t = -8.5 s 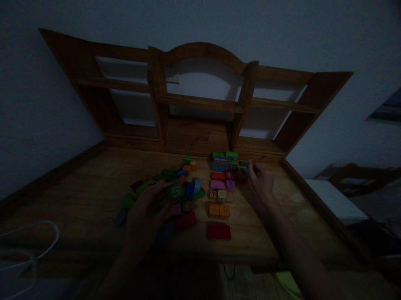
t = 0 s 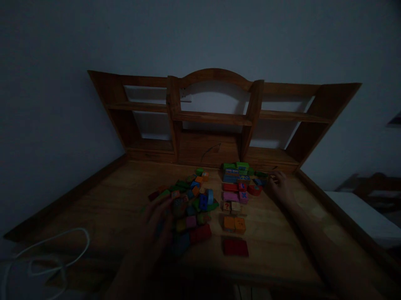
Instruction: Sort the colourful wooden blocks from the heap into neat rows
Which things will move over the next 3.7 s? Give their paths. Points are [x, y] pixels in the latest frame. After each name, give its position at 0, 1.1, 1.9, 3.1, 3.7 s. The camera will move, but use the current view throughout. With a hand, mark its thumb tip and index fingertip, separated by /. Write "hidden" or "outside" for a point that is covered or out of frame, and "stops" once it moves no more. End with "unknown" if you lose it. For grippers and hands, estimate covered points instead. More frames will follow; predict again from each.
green rectangular block: hidden [182, 160] [227, 162] [230, 164] [230, 165]
left hand: [168, 217]/[173, 200] [183, 143]/[193, 160] [229, 166]/[229, 161] [231, 168]/[231, 164] [201, 161]/[200, 161]

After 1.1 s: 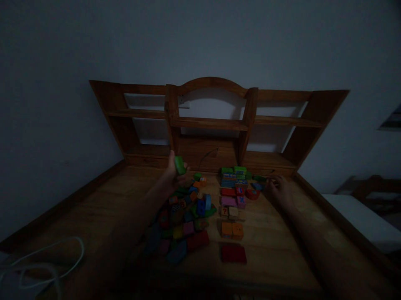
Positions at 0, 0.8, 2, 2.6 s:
green rectangular block: [180, 165] [225, 166] [228, 168] [228, 169]
left hand: [181, 148]/[191, 165] [227, 170]/[227, 165] [229, 172]/[229, 168] [199, 166]/[198, 165]

